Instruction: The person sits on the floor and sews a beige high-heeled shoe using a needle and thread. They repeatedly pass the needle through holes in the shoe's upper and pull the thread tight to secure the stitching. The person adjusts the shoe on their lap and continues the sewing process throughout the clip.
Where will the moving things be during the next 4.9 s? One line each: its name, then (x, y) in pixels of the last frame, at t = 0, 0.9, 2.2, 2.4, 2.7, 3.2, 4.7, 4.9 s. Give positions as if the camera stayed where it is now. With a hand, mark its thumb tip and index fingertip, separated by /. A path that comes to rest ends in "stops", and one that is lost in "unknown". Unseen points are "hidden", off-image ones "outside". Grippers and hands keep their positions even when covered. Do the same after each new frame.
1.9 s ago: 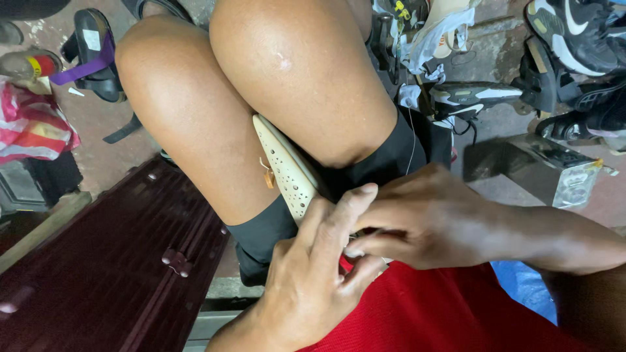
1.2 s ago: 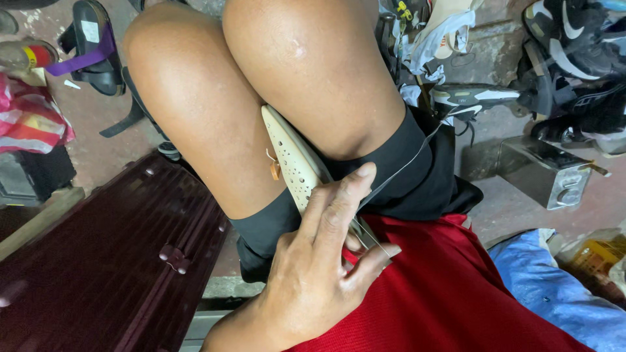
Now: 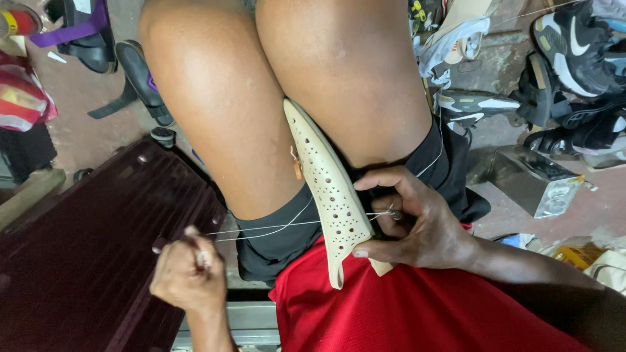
sewing awl needle: (390, 210) hidden (405, 181) (416, 171) (395, 196) (365, 234) (368, 216) (366, 216)
white thread: (274, 227) (364, 220) (372, 222) (374, 218) (374, 214) (405, 175) (403, 161) (405, 161)
left hand: (193, 228)/(203, 263) (334, 239)/(325, 230) (334, 239)/(319, 243) (332, 241)/(307, 253) (354, 233)/(336, 209) (320, 249)/(323, 205) (348, 243)/(349, 203) (347, 239)/(344, 205)
right hand: (363, 250)/(361, 189) (372, 260)/(358, 198) (391, 199)/(405, 212) (395, 185)/(408, 197) (431, 183)/(406, 201) (401, 239)/(374, 231) (404, 224)/(368, 210) (393, 221)/(366, 210)

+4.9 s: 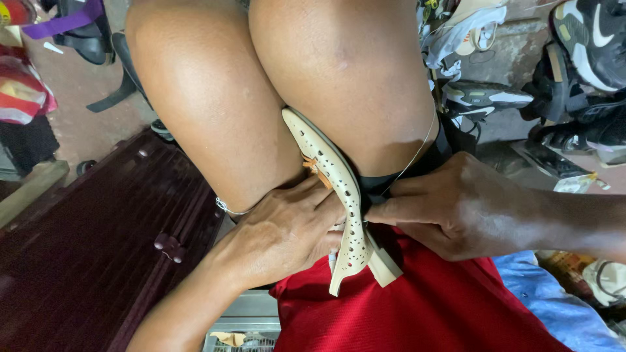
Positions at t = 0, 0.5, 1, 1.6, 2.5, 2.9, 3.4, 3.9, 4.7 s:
beige perforated slingback shoe: (346, 202) (347, 199) (348, 199) (353, 193) (351, 194) (353, 192) (343, 197) (339, 197) (347, 199)
sewing awl needle: (367, 220) hidden hidden (384, 210) (387, 210) (387, 208) hidden hidden hidden
white thread: (409, 164) (413, 157) (304, 208) (275, 189) (284, 210) (276, 206) (312, 242) (275, 214) (423, 151)
left hand: (347, 242)/(344, 208) (348, 240)/(353, 198) (310, 261)/(298, 249) (341, 238)/(329, 199) (140, 213)/(157, 214) (325, 244)/(308, 220) (275, 229)/(292, 231) (327, 228)/(333, 210) (330, 231)/(335, 223)
right hand: (394, 226)/(366, 215) (372, 218)/(372, 217) (385, 222)/(386, 221) (396, 215)/(385, 209) (405, 214)/(388, 210) (403, 217)/(383, 211) (396, 219)/(382, 213) (387, 230)/(372, 216) (385, 222)/(407, 211)

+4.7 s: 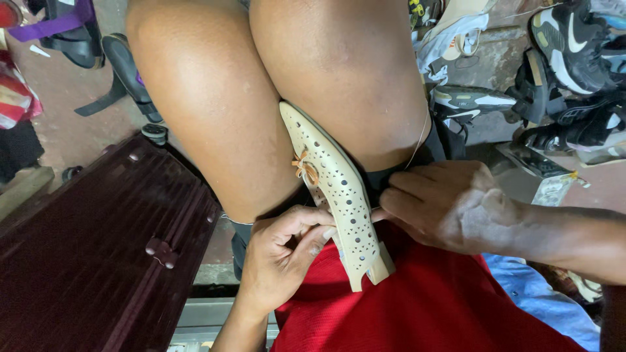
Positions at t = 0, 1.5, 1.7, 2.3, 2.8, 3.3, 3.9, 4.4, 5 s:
beige perforated slingback shoe: (342, 198) (336, 193) (331, 192) (325, 187) (321, 187) (338, 207) (329, 199) (328, 196) (333, 197)
sewing awl needle: hidden (393, 208) (410, 219) hidden hidden (421, 207) (387, 207) (391, 206) (397, 207)
white thread: (416, 149) (372, 215) (370, 225) (399, 177) (404, 187) (387, 214) (285, 219) (311, 226) (371, 204)
left hand: (326, 230)/(331, 222) (365, 241)/(369, 216) (365, 248)/(389, 196) (388, 257)/(375, 177) (393, 258)/(379, 175) (314, 249)/(301, 219) (269, 229)/(250, 249) (297, 239)/(272, 267) (318, 225)/(307, 203)
right hand: (381, 219)/(402, 207) (379, 236)/(364, 200) (405, 241)/(402, 230) (447, 122)/(451, 120) (560, 58)/(585, 13) (431, 211)/(399, 179) (355, 254)/(355, 179) (361, 254)/(359, 183) (382, 268)/(374, 166)

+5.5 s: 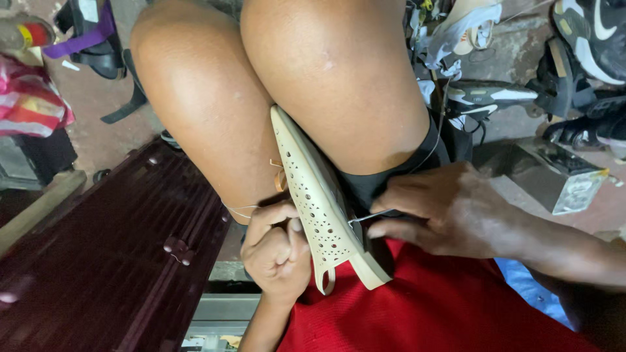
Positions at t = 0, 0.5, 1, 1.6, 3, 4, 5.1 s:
beige perforated slingback shoe: (321, 201) (323, 203) (326, 200) (325, 200) (326, 200) (335, 199) (331, 201)
sewing awl needle: (427, 196) (467, 177) (401, 169) (410, 172) (357, 200) (358, 213) hidden
white thread: (367, 217) (399, 214) (368, 217) (360, 216) (393, 159) (404, 160) (256, 205)
left hand: (302, 222)/(291, 248) (327, 231)/(311, 221) (336, 232)/(291, 242) (336, 232)/(320, 215) (319, 228)/(323, 205) (336, 238)/(338, 211) (333, 241)/(325, 213)
right hand: (380, 239)/(385, 209) (455, 201)/(458, 208) (395, 193)/(405, 209) (423, 183)/(397, 199) (405, 206)/(365, 190) (395, 219)/(358, 206) (375, 209)/(377, 207)

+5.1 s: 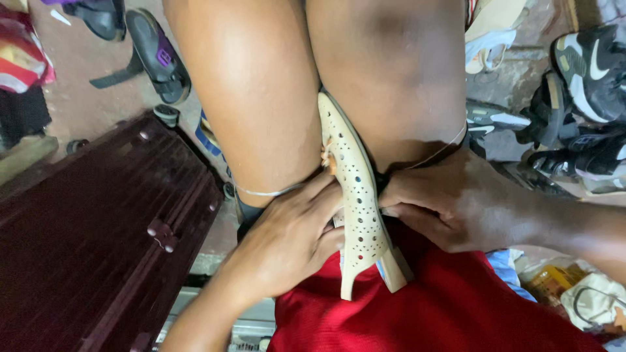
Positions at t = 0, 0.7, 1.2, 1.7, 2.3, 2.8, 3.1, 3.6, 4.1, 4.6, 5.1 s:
beige perforated slingback shoe: (359, 196) (361, 192) (360, 191) (362, 190) (348, 193) (348, 196) (349, 197) (354, 197) (347, 199) (329, 167) (331, 167)
white thread: (269, 193) (295, 181) (268, 204) (292, 194) (281, 183) (420, 160) (421, 161) (445, 153) (400, 198) (418, 200) (421, 197)
left hand: (345, 238)/(341, 208) (315, 224)/(300, 195) (178, 205)/(189, 209) (337, 223)/(324, 209) (323, 211)/(336, 195) (335, 217)/(343, 208) (328, 222)/(337, 214) (333, 219)/(340, 215) (311, 225)/(299, 205) (406, 210)/(404, 191) (418, 215)/(414, 190)
right hand: (392, 210)/(396, 208) (398, 202)/(399, 196) (402, 200)/(394, 193) (403, 202)/(393, 193) (395, 213)/(382, 204) (407, 216)/(382, 200) (397, 225)/(389, 204) (384, 216)/(431, 207) (433, 191)/(480, 193) (425, 206)/(475, 203) (425, 205)/(472, 201)

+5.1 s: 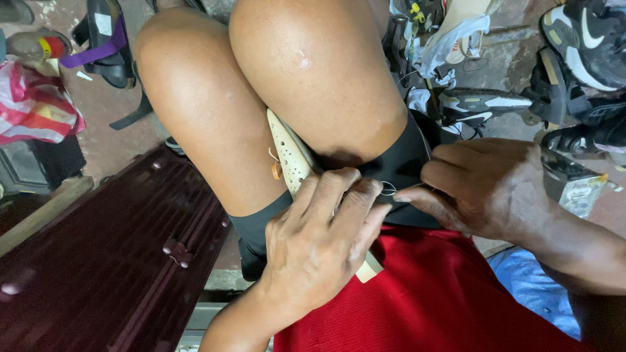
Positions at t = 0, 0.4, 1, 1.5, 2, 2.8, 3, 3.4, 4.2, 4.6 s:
beige perforated slingback shoe: (299, 171) (293, 162) (301, 177) (304, 176) (301, 170) (320, 197) (321, 192) (325, 193) (320, 198) (322, 201)
sewing awl needle: (415, 186) (414, 223) (387, 206) hidden hidden (376, 201) (373, 201) (388, 192) (434, 164) (404, 163)
white thread: (388, 189) (360, 204) (348, 218) (405, 176) (358, 207) (358, 199) (264, 224) (360, 200) (370, 197) (348, 205)
left hand: (380, 206)/(371, 183) (348, 206)/(345, 194) (368, 236)/(350, 162) (369, 240)/(338, 158) (369, 235)/(335, 158) (289, 226)/(264, 259) (222, 222)/(213, 256) (309, 221)/(295, 195) (306, 225)/(292, 206) (316, 221)/(296, 221)
right hand: (401, 197)/(445, 187) (393, 251)/(380, 195) (375, 215)/(376, 209) (542, 52)/(544, 31) (405, 205)/(387, 172) (344, 244)/(342, 176) (343, 240)/(342, 180) (375, 257)/(364, 153) (396, 185)/(409, 198) (395, 182)/(401, 198)

